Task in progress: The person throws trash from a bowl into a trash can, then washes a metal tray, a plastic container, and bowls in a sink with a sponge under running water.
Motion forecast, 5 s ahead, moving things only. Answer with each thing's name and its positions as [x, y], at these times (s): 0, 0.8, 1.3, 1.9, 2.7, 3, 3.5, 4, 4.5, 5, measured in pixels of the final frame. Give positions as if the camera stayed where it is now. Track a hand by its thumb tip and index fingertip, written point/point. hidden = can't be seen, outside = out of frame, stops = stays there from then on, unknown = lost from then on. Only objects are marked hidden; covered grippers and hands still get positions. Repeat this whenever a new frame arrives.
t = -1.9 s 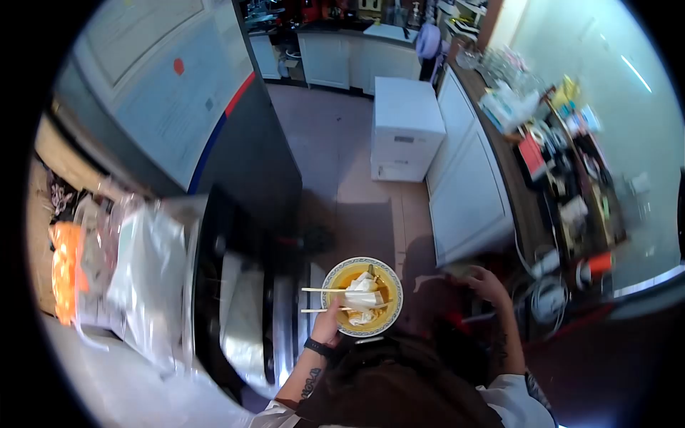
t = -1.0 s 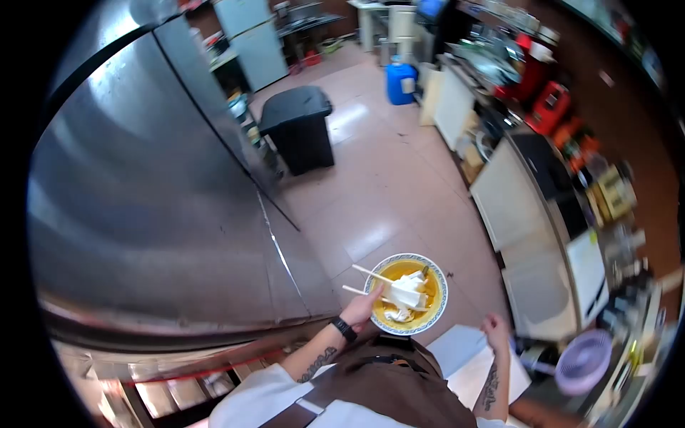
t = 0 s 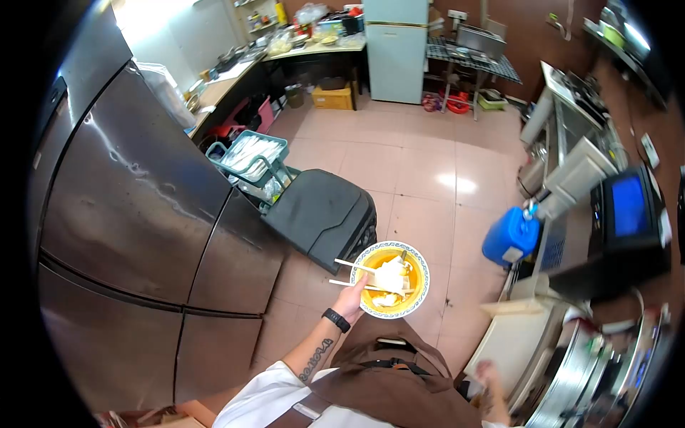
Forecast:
yellow bowl with patterned rim: [390, 279] [368, 128] [364, 126] [330, 181] [331, 216] [333, 175] [412, 66] [528, 71] [573, 97] [580, 109]
pair of wooden chopsticks: [356, 276] [354, 136] [361, 135] [328, 190] hidden hidden hidden hidden hidden hidden
crumpled white tissues: [391, 277] [368, 126] [364, 122] [326, 178] hidden hidden hidden hidden hidden hidden
left hand: [366, 275]/[375, 277] [358, 129]/[362, 135] [359, 127]/[362, 131] [329, 180]/[331, 188] [329, 216]/[331, 222] [332, 179]/[333, 182] [406, 65]/[408, 69] [521, 62]/[523, 68] [571, 87]/[570, 92] [579, 100]/[578, 105]
right hand: [476, 367]/[477, 368] [463, 156]/[464, 159] [417, 107]/[416, 109] [404, 111]/[404, 114] [381, 111]/[382, 114] [417, 112]/[416, 115] [485, 99]/[483, 102] [545, 100]/[547, 104] [595, 127]/[602, 134] [600, 144]/[602, 147]

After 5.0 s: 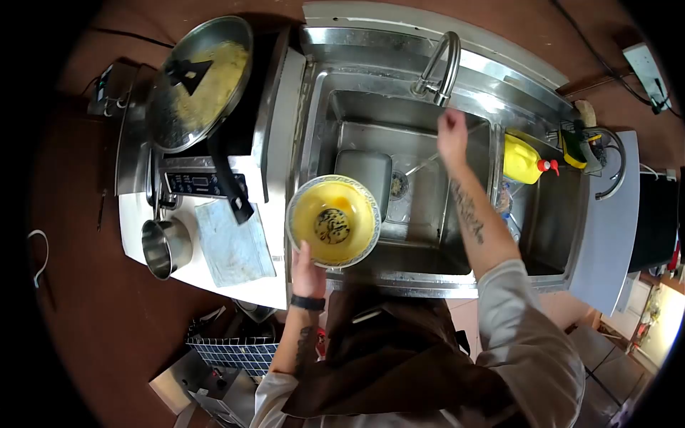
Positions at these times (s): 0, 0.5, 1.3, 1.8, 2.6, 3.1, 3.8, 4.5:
yellow bowl with patterned rim: [333, 221] [329, 231] [329, 236] [328, 239] [289, 250] [244, 246] stops
rectangular metal tray: [363, 177] [362, 183] [363, 177] [369, 176] [407, 205] [403, 201] [395, 177] [431, 175]
yellow and green sponge: [573, 149] [573, 149] [573, 149] [573, 149] [573, 149] [573, 149] [573, 149] [468, 141]
left hand: [304, 242]/[308, 228] [298, 250]/[302, 239] [305, 256]/[302, 244] [305, 259]/[301, 245] [254, 275]/[266, 259] [282, 292]/[286, 287] [374, 184]/[366, 181] [399, 170]/[395, 171]
right hand: [437, 122]/[444, 115] [385, 209]/[388, 210] [391, 204]/[393, 203] [389, 209]/[390, 212] [445, 227]/[447, 233] [441, 233]/[442, 239] [450, 138]/[455, 119] [476, 155]/[477, 137]

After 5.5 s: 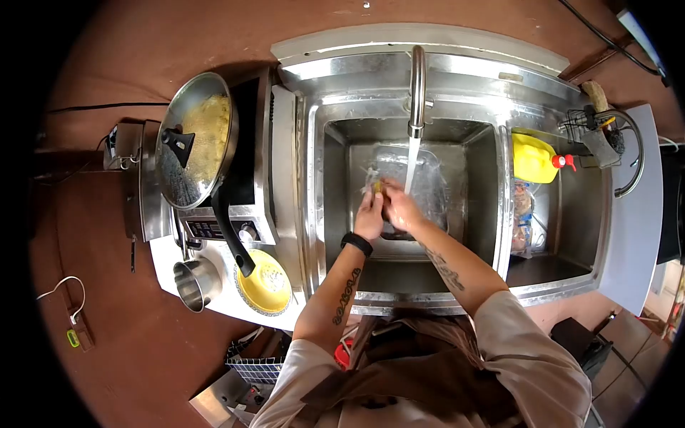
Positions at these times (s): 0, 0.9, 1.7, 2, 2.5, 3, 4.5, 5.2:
rectangular metal tray: [409, 190] [394, 179] [399, 186] [388, 186] [372, 185] [373, 185] [390, 194] [404, 212]
yellow and green sponge: [378, 187] [399, 219] [381, 211] [410, 222] [393, 219] [416, 185] [415, 164] [394, 165]
left hand: [381, 194]/[371, 185] [371, 190]/[362, 179] [369, 199]/[363, 189] [366, 202]/[356, 191] [400, 228]/[387, 215] [375, 238]/[364, 221] [393, 245]/[392, 239] [392, 255]/[389, 241]
right hand: [386, 203]/[380, 191] [410, 223]/[408, 222] [384, 218]/[383, 219] [417, 224]/[419, 218] [399, 225]/[405, 216] [412, 189]/[413, 185] [419, 168]/[427, 151] [399, 170]/[401, 161]

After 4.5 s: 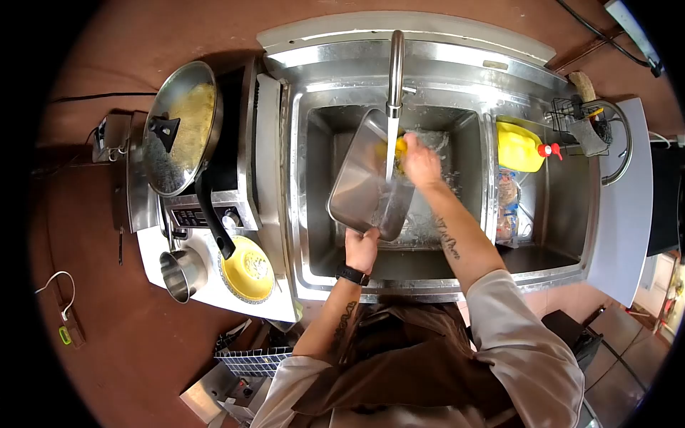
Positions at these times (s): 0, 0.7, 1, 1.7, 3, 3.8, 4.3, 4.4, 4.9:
rectangular metal tray: [371, 179] [386, 197] [384, 186] [427, 215] [402, 226] [434, 229] [467, 208] [466, 198] [471, 209]
yellow and green sponge: [398, 150] [376, 151] [346, 194] [466, 190] [550, 166] [557, 172] [491, 191] [467, 223] [492, 169]
left hand: [375, 230]/[374, 224] [375, 240]/[372, 226] [376, 231]/[371, 214] [392, 245]/[394, 240] [350, 230]/[358, 229] [418, 243]/[420, 241] [446, 224]/[441, 210] [454, 213]/[458, 202] [453, 213]/[461, 211]
right hand: [402, 153]/[410, 137] [381, 155]/[384, 147] [355, 206]/[353, 185] [474, 185]/[457, 179] [560, 158]/[554, 155] [564, 164]/[559, 159] [488, 208]/[498, 181] [464, 240]/[475, 209] [489, 187]/[487, 162]

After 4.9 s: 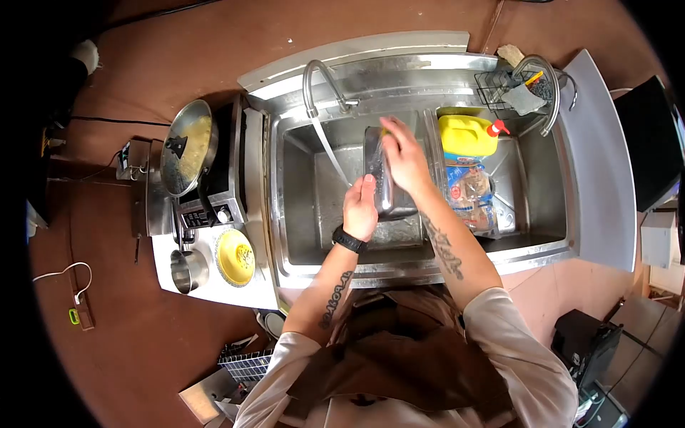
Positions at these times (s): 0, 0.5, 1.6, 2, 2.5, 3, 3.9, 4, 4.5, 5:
rectangular metal tray: [385, 174] [356, 173] [357, 194] [325, 204] [321, 202] [338, 198] [354, 220] [345, 223] [338, 202] [342, 193]
yellow and green sponge: [385, 135] [371, 156] [352, 192] [348, 200] [343, 208] [330, 244] [340, 191] [341, 185] [397, 202] [420, 144]
left hand: [366, 178]/[379, 178] [343, 179]/[358, 179] [320, 214]/[330, 205] [280, 237]/[296, 234] [282, 232]/[297, 219] [303, 238]/[317, 222] [320, 236]/[331, 255] [305, 235]/[317, 253] [295, 230]/[311, 223] [326, 184]/[332, 184]
right hand: [385, 149]/[381, 131] [371, 157]/[369, 140] [353, 193]/[351, 164] [369, 138]/[357, 153] [339, 222]/[333, 193] [342, 239]/[327, 222] [320, 193]/[321, 191] [332, 176]/[335, 180] [396, 190]/[391, 182] [406, 150]/[423, 139]

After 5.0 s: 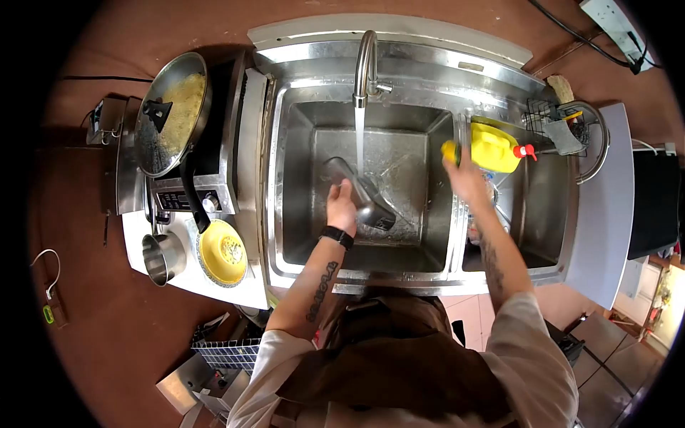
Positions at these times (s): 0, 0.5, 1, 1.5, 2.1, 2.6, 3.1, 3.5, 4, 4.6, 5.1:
rectangular metal tray: [361, 195] [361, 168] [344, 167] [383, 178] [372, 188] [351, 176] [372, 166] [336, 182] [386, 163] [488, 194] [556, 254]
yellow and green sponge: [451, 152] [459, 103] stops
left hand: [344, 181]/[349, 181] [348, 151]/[351, 148] [311, 179]/[316, 172] [349, 156]/[335, 155] [333, 153]/[324, 150] [325, 188]/[327, 179] [350, 186]/[346, 182] [325, 227]/[309, 201] [378, 208]/[378, 196] [364, 171]/[368, 172] [380, 211]/[378, 211]
right hand: [443, 161]/[459, 150] [334, 118]/[330, 126] [358, 135]/[364, 117] [425, 151]/[417, 157] [426, 154]/[416, 165] [358, 223]/[362, 217] [415, 192]/[413, 179] [370, 189]/[373, 192] [422, 193]/[424, 166] [510, 244]/[515, 229] [556, 295]/[568, 282]

